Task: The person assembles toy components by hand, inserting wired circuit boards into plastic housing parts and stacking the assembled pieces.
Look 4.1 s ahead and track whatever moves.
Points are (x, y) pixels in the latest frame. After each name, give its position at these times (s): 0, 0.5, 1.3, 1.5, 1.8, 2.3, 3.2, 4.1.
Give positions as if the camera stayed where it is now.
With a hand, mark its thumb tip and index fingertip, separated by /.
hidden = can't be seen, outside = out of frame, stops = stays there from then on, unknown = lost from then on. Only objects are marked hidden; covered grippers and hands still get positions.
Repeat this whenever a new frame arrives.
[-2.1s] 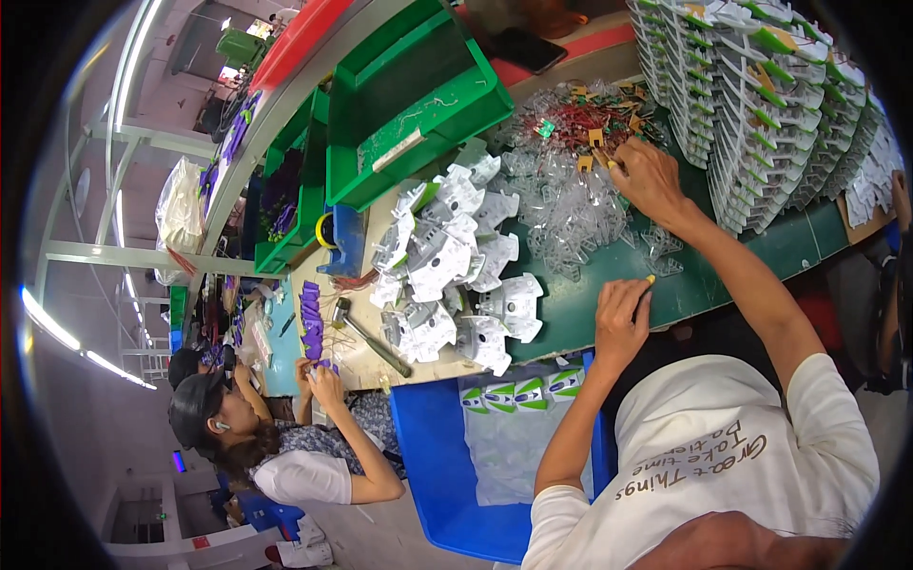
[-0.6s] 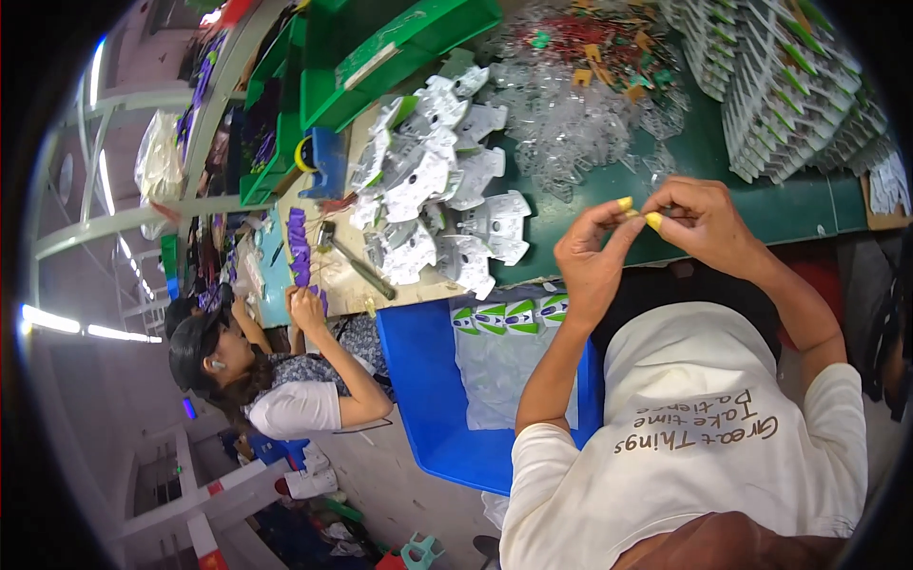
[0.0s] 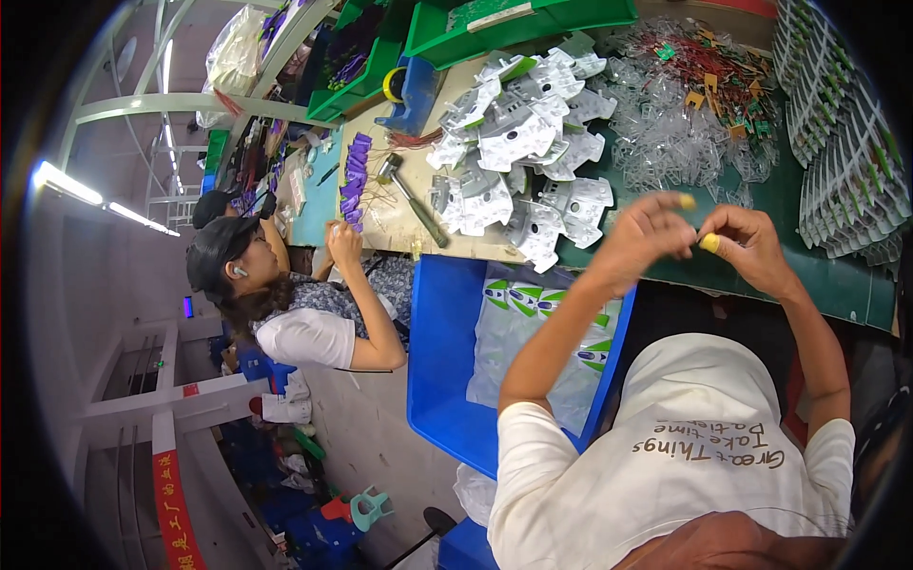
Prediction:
white and green plastic housing: hidden (464, 132) (705, 271) (703, 288) (710, 292) (715, 285) (721, 291) (724, 292)
small wired circuit board: (699, 241) (721, 248) (771, 270) (773, 278) (780, 286) hidden hidden (730, 307)
clear plastic insert: hidden hidden hidden hidden (736, 199) (661, 233) (719, 254) (722, 257)
left hand: (684, 228)/(681, 200) (475, 114)/(467, 104) (703, 311)/(711, 294) (711, 259)/(713, 243) (732, 215)/(740, 200) (663, 250)/(658, 236) (704, 282)/(715, 266) (711, 287)/(733, 250)
right hand: (708, 244)/(705, 239) (725, 256)/(726, 253) (723, 287)/(723, 276) (724, 291)/(724, 281) (734, 293)/(731, 285) (741, 292)/(731, 278) (739, 281)/(742, 271) (744, 322)/(738, 308)

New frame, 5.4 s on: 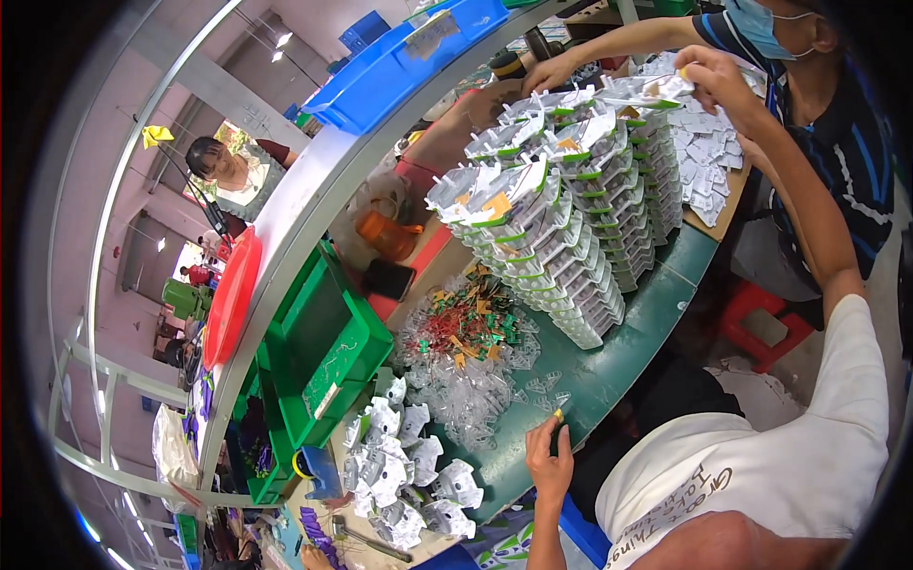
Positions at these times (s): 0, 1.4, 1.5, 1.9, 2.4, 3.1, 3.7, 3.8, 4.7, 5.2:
white and green plastic housing: (646, 91) (592, 105) (590, 105) (568, 116) (550, 124) hidden hidden hidden hidden hidden
small wired circuit board: (652, 90) hidden hidden (579, 106) (561, 120) hidden hidden hidden hidden hidden
small wired circuit board: hidden hidden hidden hidden hidden hidden (458, 337) (459, 364) (519, 392) (540, 410)
left hand: (562, 429)/(555, 419) (563, 432)/(557, 422) (563, 432)/(557, 422) (562, 432)/(558, 423) (564, 431)/(559, 423) (568, 428)/(563, 418) (571, 431)/(565, 417) (573, 431)/(567, 418) (532, 435)/(518, 424) (539, 419)/(529, 413)
right hand: (683, 70)/(674, 69) (634, 106)/(626, 96) (633, 105)/(626, 94) (607, 124)/(598, 111) (583, 136)/(578, 124) (582, 392)/(571, 389) (458, 366)/(463, 361) (463, 368)/(465, 365) (518, 386)/(511, 379) (555, 407)/(547, 403)

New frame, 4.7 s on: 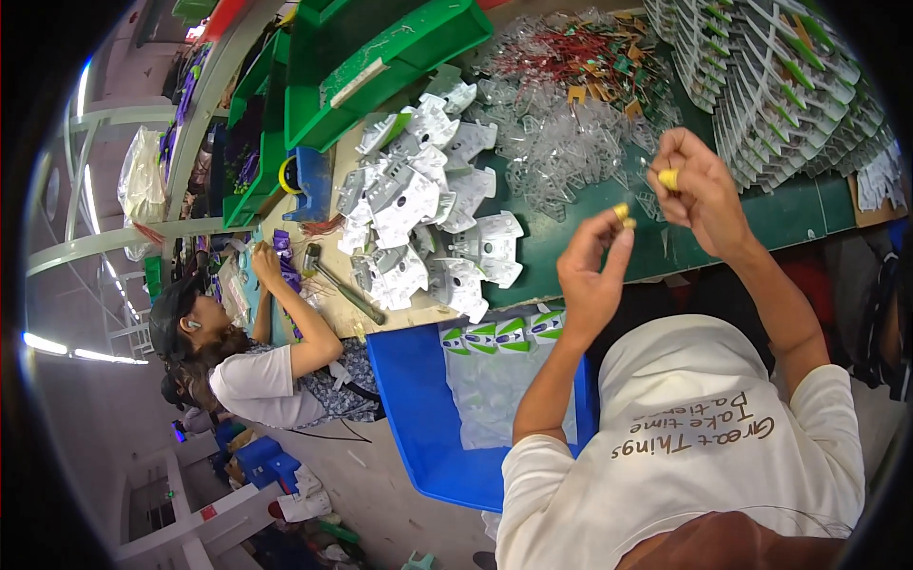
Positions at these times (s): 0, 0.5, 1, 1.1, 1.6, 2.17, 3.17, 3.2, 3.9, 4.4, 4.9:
white and green plastic housing: hidden hidden hidden hidden (354, 256) (649, 253) (665, 258) stops
small wired circuit board: (652, 174) (664, 211) (651, 231) (638, 228) (652, 204) (678, 229) (731, 224) (729, 222) (736, 225) (730, 220) (730, 220)
clear plastic insert: hidden hidden hidden hidden hidden hidden (623, 218) (620, 218) (604, 244) (649, 233) (648, 233)
left hand: (627, 235)/(617, 210) (651, 222)/(645, 206) (650, 239)/(645, 218) (634, 237)/(635, 212) (413, 225)/(408, 206) (637, 296)/(642, 282) (607, 229)/(615, 209) (606, 230)/(609, 210) (591, 270)/(601, 250) (642, 272)/(650, 251) (642, 265)/(643, 237)
right hand: (667, 169)/(659, 153) (675, 222)/(669, 210) (661, 235)/(656, 228) (646, 237)/(642, 231) (671, 214)/(671, 212) (683, 237)/(680, 227) (684, 268)/(670, 256) (685, 269)/(670, 256) (690, 266)/(674, 256) (683, 260)/(675, 251) (687, 273)/(683, 253)

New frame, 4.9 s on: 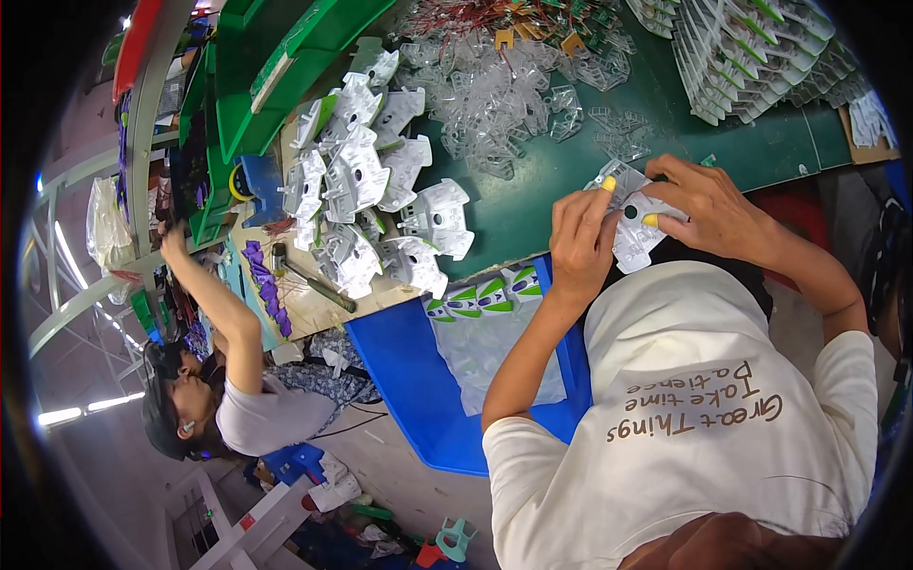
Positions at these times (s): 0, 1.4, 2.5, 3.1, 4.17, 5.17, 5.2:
white and green plastic housing: (632, 215) (637, 220) (821, 141) (839, 147) stops
small wired circuit board: (708, 162) (620, 245) hidden hidden hidden hidden hidden
small wired circuit board: hidden hidden hidden (572, 42) outside (615, 168) (615, 167)
left hand: (612, 214)/(606, 184) (616, 216)/(622, 178) (633, 199)/(634, 167) (590, 192)/(586, 178) (592, 192)/(591, 182) (603, 178)/(590, 158) (602, 179)/(589, 160)
right hand: (663, 219)/(656, 198) (638, 168)/(652, 177) (852, 178)/(846, 188) (600, 67)/(579, 45) outside (639, 179)/(624, 157) (638, 178)/(626, 158)

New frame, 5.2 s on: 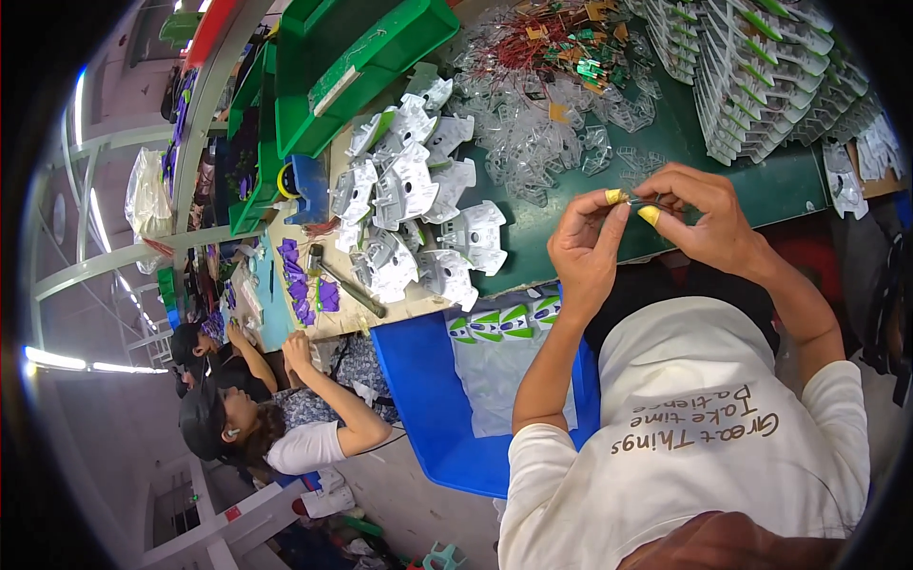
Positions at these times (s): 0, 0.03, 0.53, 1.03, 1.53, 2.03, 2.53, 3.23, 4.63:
white and green plastic housing: (405, 188) (405, 188) (405, 188) (405, 188) (507, 193) (632, 245) (639, 248) (647, 244) (651, 242)
small wired circuit board: (633, 201) (633, 201) (636, 209) (646, 195) (668, 196) (698, 181) (721, 206) (724, 199) (670, 256)
clear plastic insert: hidden hidden hidden hidden hidden (597, 159) (594, 147) (582, 221) (636, 208)
left hand: (623, 210)/(613, 192) (622, 210)/(612, 193) (630, 220)/(616, 199) (510, 201)/(476, 173) (529, 232)/(523, 212) (621, 287)/(643, 264) (601, 176)/(599, 151) (590, 255)/(582, 232) (636, 247)/(642, 201)
right hand: (654, 211)/(642, 191) (654, 211)/(643, 192) (649, 220)/(644, 214) (649, 196)/(644, 195) (682, 198)/(680, 194) (656, 246)/(649, 236) (668, 247)/(660, 239) (674, 238)/(659, 229) (686, 270)/(672, 255)

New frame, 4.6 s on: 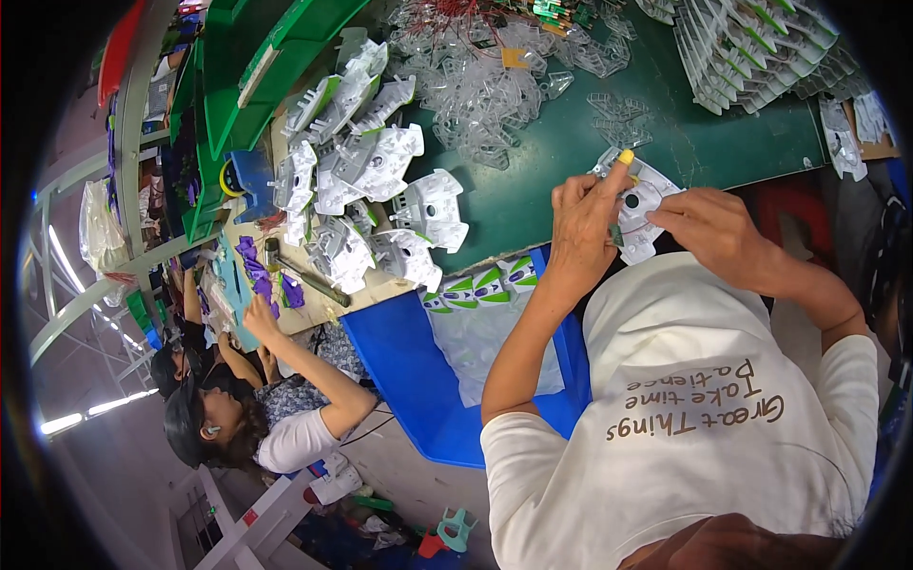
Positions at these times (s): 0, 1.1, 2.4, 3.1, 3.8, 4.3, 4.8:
white and green plastic housing: (635, 204) (842, 147) (850, 142) stops
small wired circuit board: (656, 217) (843, 161) hidden hidden hidden hidden hidden
small wired circuit board: hidden hidden hidden hidden outside (550, 117) (588, 48)
clear plastic insert: (613, 164) (828, 118) hidden hidden hidden hidden hidden
tangled bunch of red-wired circuit boards: (506, 11) (506, 11) (512, 12) outside (491, 9) stops
left hand: (615, 206)/(620, 156) (592, 182)/(591, 161) (613, 186)/(613, 173) (612, 184)/(613, 173) (615, 184)/(617, 173) (541, 169)/(526, 137) (614, 188)/(619, 165)
right hand: (674, 232)/(659, 217) (867, 177)/(867, 166) outside outside outside (585, 120)/(569, 112) (629, 73)/(603, 65)

